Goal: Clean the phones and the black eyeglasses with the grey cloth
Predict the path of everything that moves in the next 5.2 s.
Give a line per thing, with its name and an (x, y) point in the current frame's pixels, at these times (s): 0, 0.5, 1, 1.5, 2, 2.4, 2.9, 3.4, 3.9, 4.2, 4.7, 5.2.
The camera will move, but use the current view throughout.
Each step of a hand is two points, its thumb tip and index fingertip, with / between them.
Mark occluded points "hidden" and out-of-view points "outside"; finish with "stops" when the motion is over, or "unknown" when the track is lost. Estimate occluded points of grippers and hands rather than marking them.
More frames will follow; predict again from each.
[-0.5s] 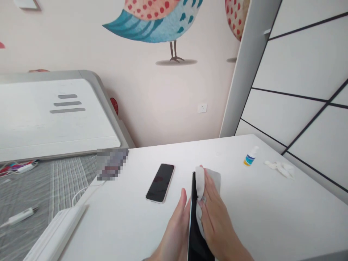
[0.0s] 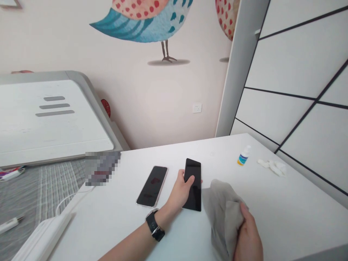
lilac smartphone: (152, 186) (152, 186) (148, 185) (147, 191) (149, 197) (148, 199) (146, 193) (147, 185) (147, 186) (147, 188) (144, 189) (110, 174)
clear phone case: (153, 187) (153, 187) (148, 186) (146, 191) (147, 196) (146, 197) (143, 191) (143, 184) (142, 184) (141, 185) (142, 184) (149, 176)
grey cleaning cloth: (224, 215) (215, 219) (214, 211) (214, 219) stops
left hand: (194, 174)/(194, 174) (194, 176)/(188, 174) (154, 189)/(146, 183) (154, 205)/(156, 176) (152, 208)/(156, 182) (152, 210)/(154, 183) (150, 204)/(152, 176) (153, 196)/(150, 170) (151, 195)/(149, 170) (150, 198)/(150, 171) (154, 206)/(153, 173) (113, 171)/(127, 160)
right hand: (241, 202)/(230, 199) (218, 206)/(223, 193) (210, 190)/(209, 178) (168, 180)/(163, 176) (168, 191)/(161, 187) (166, 195)/(159, 189) (166, 187)/(158, 181) (161, 193)/(158, 177) (165, 199)/(156, 177) (163, 196)/(156, 179) (162, 195)/(158, 181) (175, 172)/(177, 161)

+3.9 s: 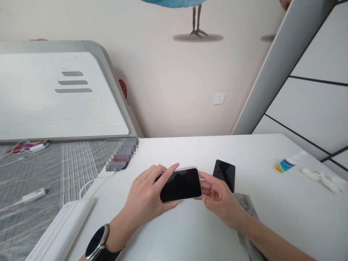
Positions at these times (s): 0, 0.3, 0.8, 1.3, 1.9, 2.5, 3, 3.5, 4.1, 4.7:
lilac smartphone: (180, 185) (181, 188) (178, 189) (140, 167) (152, 172) (154, 171) (157, 171) (168, 182) stops
clear phone case: (181, 186) (183, 187) (189, 187) (183, 172) (182, 173) (182, 168) stops
pink paper slip: hidden hidden hidden (172, 180) (174, 182) (180, 167) (347, 215) (343, 213) (343, 213) (344, 200)
crumpled white tissue: (324, 180) (324, 180) (324, 180) (324, 180) (324, 180) (324, 180) (324, 180) (324, 180) (340, 190) (335, 184)
left hand: (178, 192)/(178, 165) (177, 196)/(180, 167) (184, 208)/(183, 169) (142, 162)/(152, 150) (147, 157)/(168, 158) (154, 158)/(167, 160) (157, 160)/(166, 156) (168, 170)/(177, 167) stops
right hand: (198, 202)/(186, 174) (197, 198)/(188, 177) (199, 198)/(190, 179) (205, 170)/(202, 157) (198, 173)/(191, 174) (182, 169)/(179, 168) (347, 217)/(345, 215) (313, 178)/(308, 171) (329, 192)/(323, 179) (343, 180)/(324, 174)

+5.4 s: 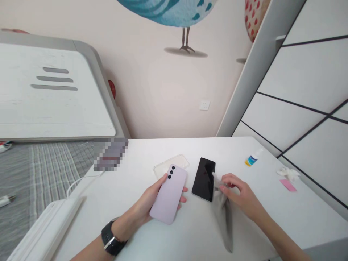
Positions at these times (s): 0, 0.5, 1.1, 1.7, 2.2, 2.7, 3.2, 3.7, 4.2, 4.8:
lilac smartphone: (169, 194) (169, 196) (168, 193) (166, 192) (167, 192) (166, 195) (170, 196) (167, 195) (156, 172) (165, 167)
grey cleaning cloth: (222, 207) (173, 177) (176, 171) (169, 180) (177, 181) (176, 181) (172, 178) (170, 190) (169, 177) (188, 179)
left hand: (170, 174)/(184, 182) (165, 172)/(179, 175) (161, 168)/(178, 172) (159, 167)/(178, 169) (158, 168)/(178, 171) (157, 168)/(178, 171) (159, 169)/(179, 173) (158, 169)/(174, 170) (147, 157)/(164, 157) (173, 168)/(175, 158)
right hand: (221, 183)/(223, 187) (167, 207)/(164, 175) (169, 194)/(166, 171) (161, 198)/(166, 166) unknown

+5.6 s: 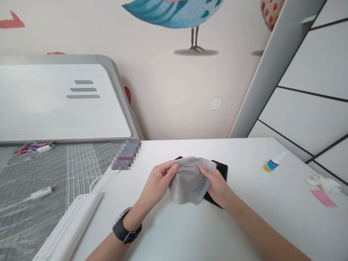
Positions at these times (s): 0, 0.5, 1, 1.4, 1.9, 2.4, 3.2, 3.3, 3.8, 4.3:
grey cleaning cloth: (190, 179) (196, 178) (202, 178) (197, 197) (188, 226) (177, 207) (179, 205) (185, 209) (193, 219) (185, 211)
black eyeglasses: hidden hidden hidden (193, 232) (189, 228) (186, 216) (185, 213) (188, 217) (193, 230) (189, 223)

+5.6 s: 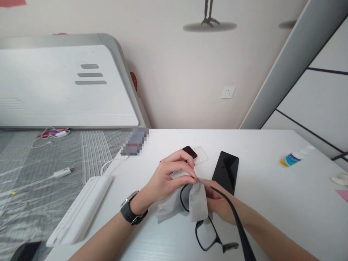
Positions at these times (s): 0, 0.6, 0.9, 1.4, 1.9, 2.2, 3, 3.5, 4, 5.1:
grey cleaning cloth: (186, 201) (196, 199) (192, 202) (197, 203) (197, 206) (195, 200) (192, 206) (198, 202) (197, 205) (192, 201)
black eyeglasses: (199, 216) (200, 214) (197, 208) (201, 212) (203, 222) (195, 209) (195, 207) (198, 208) (203, 214) (181, 189)
left hand: (196, 182)/(197, 182) (199, 181)/(200, 183) (196, 178)/(198, 180) (199, 181)/(199, 183) (200, 183)/(200, 183) (197, 182)/(197, 181) (197, 182)/(196, 180) (194, 180)/(193, 179) (196, 179)/(195, 180) (170, 162)/(170, 164)
right hand: (191, 199)/(195, 202) (192, 191)/(200, 195) (192, 197)/(194, 195) (193, 192)/(200, 195) (193, 191)/(200, 197) (190, 192)/(198, 194) (187, 200)/(194, 198) (194, 193)/(202, 195) (190, 190)/(199, 195) (196, 201)/(199, 202)

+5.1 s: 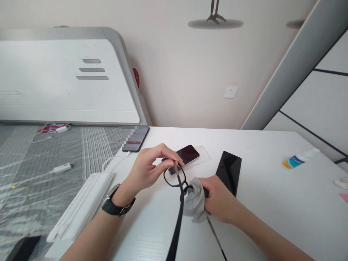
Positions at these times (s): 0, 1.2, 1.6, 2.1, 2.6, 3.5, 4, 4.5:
grey cleaning cloth: (195, 200) (196, 205) (194, 203) (203, 215) (199, 213) (203, 204) (194, 198) (193, 206)
black eyeglasses: (185, 188) (188, 190) (194, 208) (210, 221) (209, 220) (210, 213) (184, 182) (188, 192)
left hand: (174, 160)/(174, 162) (176, 163)/(176, 163) (193, 182)/(194, 181) (203, 189)/(203, 188) (201, 184)/(201, 183) (202, 181)/(201, 180) (166, 150)/(167, 152) (179, 167)/(180, 166)
right hand: (198, 200)/(202, 202) (198, 203)/(200, 203) (190, 200)/(197, 199) (194, 195)/(207, 200) (194, 195)/(200, 200) (194, 187)/(203, 194) (193, 195)/(197, 204) (198, 208)/(201, 210)

